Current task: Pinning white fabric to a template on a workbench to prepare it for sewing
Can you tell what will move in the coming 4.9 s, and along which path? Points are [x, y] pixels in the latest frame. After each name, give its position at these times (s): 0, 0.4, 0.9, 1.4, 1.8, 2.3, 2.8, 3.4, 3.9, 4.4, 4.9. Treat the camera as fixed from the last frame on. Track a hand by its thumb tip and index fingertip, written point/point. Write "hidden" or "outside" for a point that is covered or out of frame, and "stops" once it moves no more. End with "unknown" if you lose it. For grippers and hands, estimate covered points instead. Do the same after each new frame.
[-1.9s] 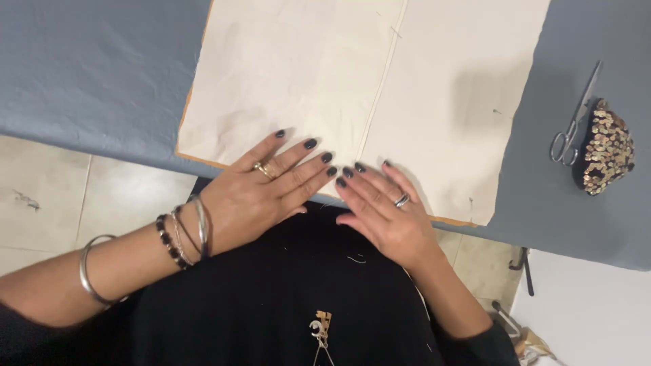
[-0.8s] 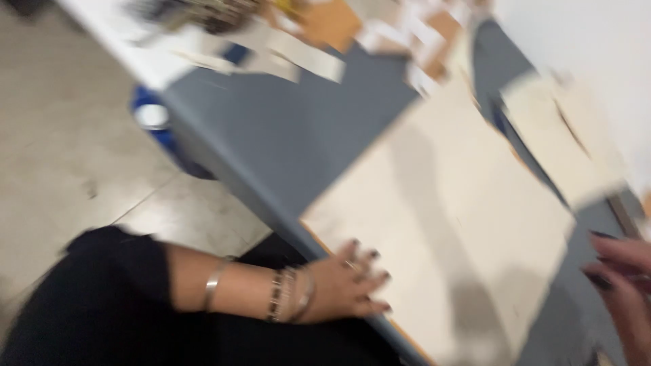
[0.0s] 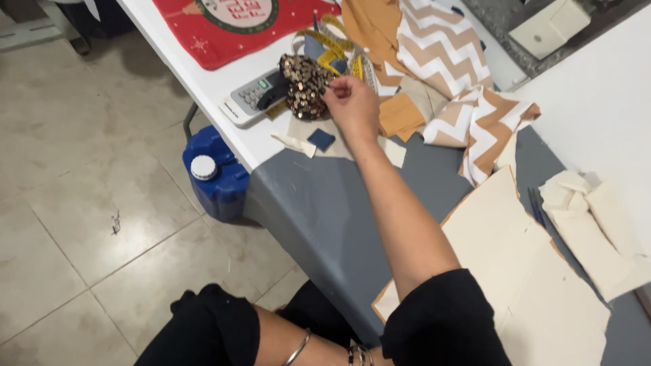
heart-shaped sequined pincushion with black loop: [307, 87] [360, 145] [364, 177] stops
white fabric panel with orange backing: [524, 280] [524, 280] [524, 280] [524, 280] [512, 324] [522, 329] [510, 317] [513, 313] [495, 311] [514, 317] [505, 312]
blue-headed sewing pin: hidden hidden hidden [495, 226] [507, 234] [509, 235] [486, 233] [478, 232] [476, 231] [472, 231] [468, 232]
left hand: [405, 359]/[417, 349] [414, 353]/[426, 364] outside [466, 314]/[471, 311] [467, 212]/[457, 208] [480, 237]/[470, 229] [462, 225]/[456, 217] [472, 229]/[466, 219] [450, 222]/[451, 220] [444, 259]/[439, 244] [419, 287]/[418, 273]
right hand: [325, 92]/[330, 87] [385, 141]/[386, 145] [412, 190]/[406, 187] [506, 229]/[500, 226] [520, 241]/[511, 236] [523, 242]/[511, 235] [498, 236]/[495, 234] [483, 239]/[485, 238] [482, 235]/[481, 233] [482, 236]/[489, 232] [429, 361]/[424, 348]

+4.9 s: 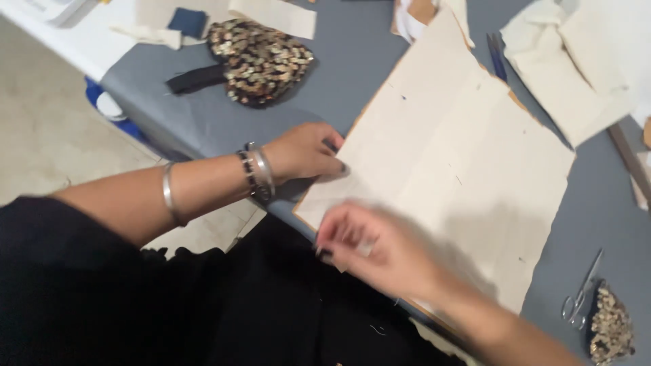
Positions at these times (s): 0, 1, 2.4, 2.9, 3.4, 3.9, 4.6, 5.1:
white fabric panel with orange backing: [442, 173] [444, 180] [442, 181] [443, 175] [441, 173] [409, 198] [426, 210] [438, 187]
pink-headed sewing pin: hidden [360, 153] [345, 175] stops
dark-headed sewing pin: hidden hidden hidden hidden hidden hidden [397, 269] [404, 239]
left hand: [343, 170]/[343, 156] [341, 179]/[340, 159] [331, 177]/[333, 177] [318, 218]/[318, 202] [310, 219]/[312, 209] [309, 220]/[314, 207] [338, 231]/[327, 249] [367, 241]/[356, 262]
right hand: [326, 240]/[321, 228] [369, 145]/[370, 144] [353, 178]/[354, 174] [325, 263]/[332, 228] [251, 39]/[245, 27] [425, 150]/[382, 120] [411, 267]/[402, 264] [427, 232]/[420, 232]

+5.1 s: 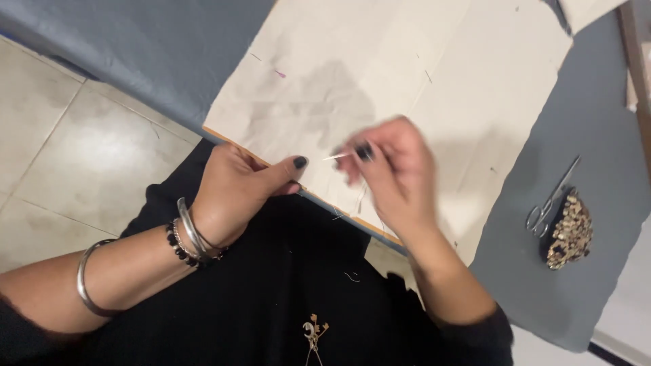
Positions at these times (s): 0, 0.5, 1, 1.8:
white fabric panel with orange backing: [397, 91] [391, 82] [393, 80] [406, 68]
dark-headed sewing pin: [338, 156] [323, 150] [314, 154] hidden
left hand: [304, 163]/[290, 188] [303, 168]/[287, 196] [302, 170]/[288, 188] [293, 171]/[285, 202]
right hand: [366, 145]/[359, 146] [333, 141]/[343, 149] [322, 134]/[322, 151] [326, 150]/[321, 125]

